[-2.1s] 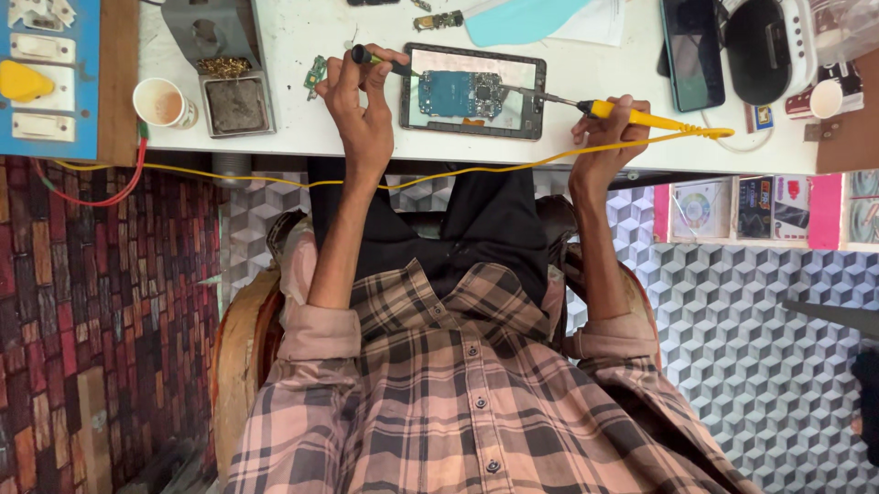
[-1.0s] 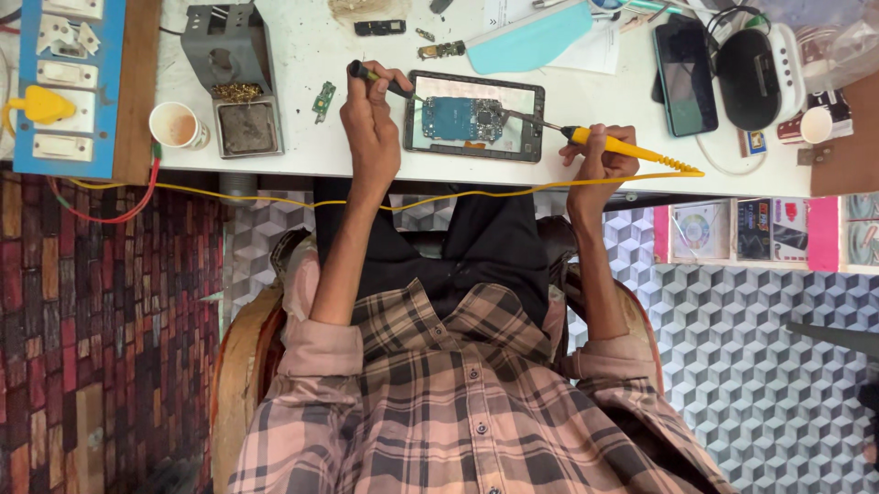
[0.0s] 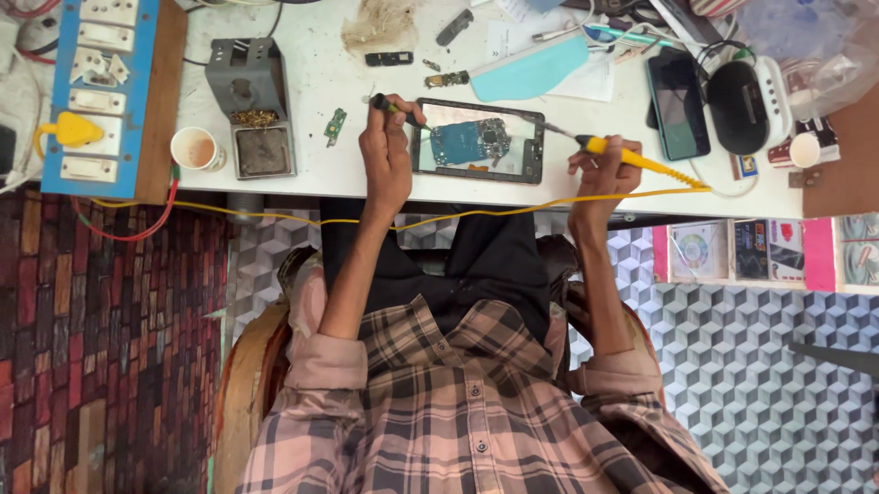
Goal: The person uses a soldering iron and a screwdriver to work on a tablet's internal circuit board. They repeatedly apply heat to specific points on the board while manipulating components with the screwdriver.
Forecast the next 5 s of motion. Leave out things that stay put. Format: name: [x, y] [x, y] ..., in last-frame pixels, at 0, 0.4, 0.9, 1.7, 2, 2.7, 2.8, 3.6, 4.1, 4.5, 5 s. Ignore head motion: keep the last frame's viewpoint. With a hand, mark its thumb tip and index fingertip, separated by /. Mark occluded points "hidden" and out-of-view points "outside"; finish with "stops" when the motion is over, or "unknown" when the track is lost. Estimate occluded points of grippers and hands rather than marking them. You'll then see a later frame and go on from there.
yellow soldering iron: [608, 150] [597, 158] [598, 154] [604, 160] [600, 167] [602, 167] [599, 165] [600, 165] [596, 168] [596, 165] [619, 155]
right hand: [619, 139]/[606, 148] [607, 143]/[600, 151] [605, 144]/[600, 157] [616, 148]/[604, 156] [609, 152]/[602, 161] [610, 153]/[602, 161] [610, 153]/[602, 163] [613, 155]/[600, 163] [605, 156]/[596, 167] [610, 154]/[597, 166] [640, 141]/[613, 146]

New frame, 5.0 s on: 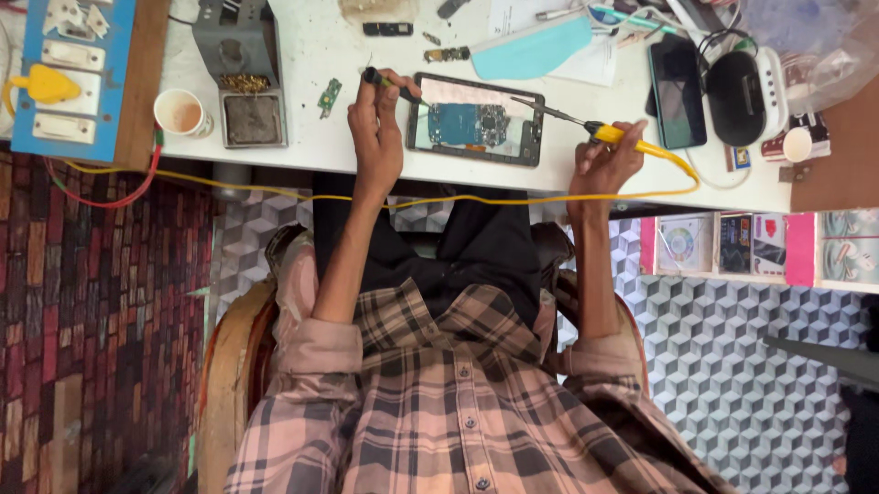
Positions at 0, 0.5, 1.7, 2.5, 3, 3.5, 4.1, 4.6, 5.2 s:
yellow soldering iron: [621, 139] [616, 146] [606, 148] [596, 124] [595, 110] [625, 138] [610, 148] [608, 150] [604, 154]
right hand: [643, 125]/[615, 130] [636, 127]/[617, 142] [623, 130]/[604, 142] [596, 99]/[599, 124] [585, 83]/[592, 111] [646, 119]/[622, 132] [629, 128]/[608, 142] [628, 132]/[607, 144] [622, 135]/[601, 146]

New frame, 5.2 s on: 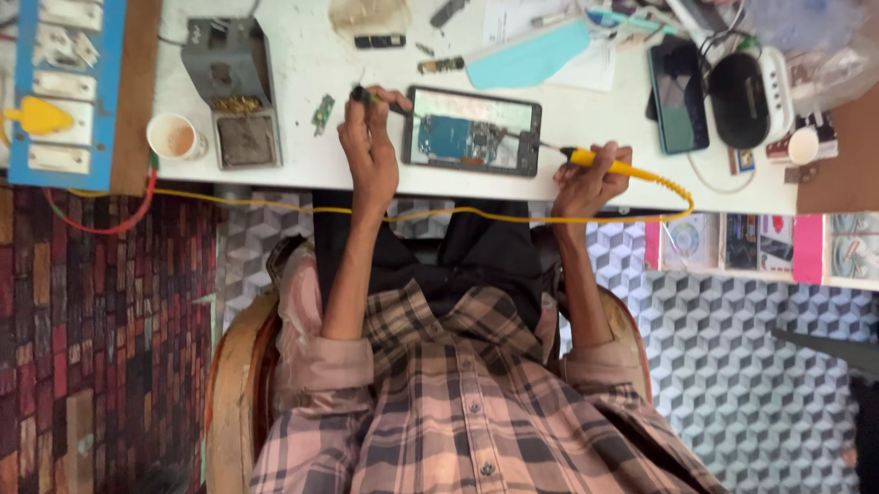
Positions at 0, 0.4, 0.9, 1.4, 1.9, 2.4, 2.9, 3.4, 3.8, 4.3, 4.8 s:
yellow soldering iron: [599, 162] [597, 155] [578, 126] [615, 167] [604, 166] [599, 165] [597, 159] [598, 146] [600, 140] [597, 143] [617, 145]
left hand: [383, 96]/[395, 97] [383, 92]/[395, 94] [384, 96]/[398, 95] [383, 98]/[396, 97] [386, 101]/[398, 99] [390, 102]/[401, 98] [395, 106]/[408, 105] [398, 108]/[412, 106] [399, 106]/[412, 108] [399, 109]/[412, 108] [395, 100]/[409, 100]
right hand: [617, 143]/[596, 153] [613, 134]/[598, 150] [568, 92]/[577, 131] [637, 146]/[613, 159] [625, 148]/[603, 163] [615, 145]/[597, 160] [614, 139]/[596, 157] [612, 125]/[593, 145] [614, 123]/[592, 141] [611, 123]/[590, 140] [634, 137]/[607, 133]

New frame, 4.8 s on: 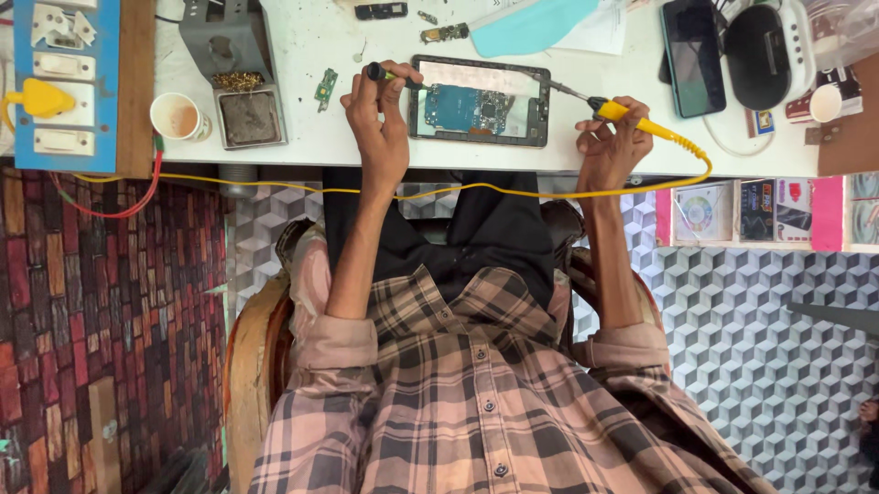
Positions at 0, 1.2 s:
yellow soldering iron: [626, 117] [607, 133]
right hand: [645, 107]/[616, 105] [610, 113]/[603, 125]

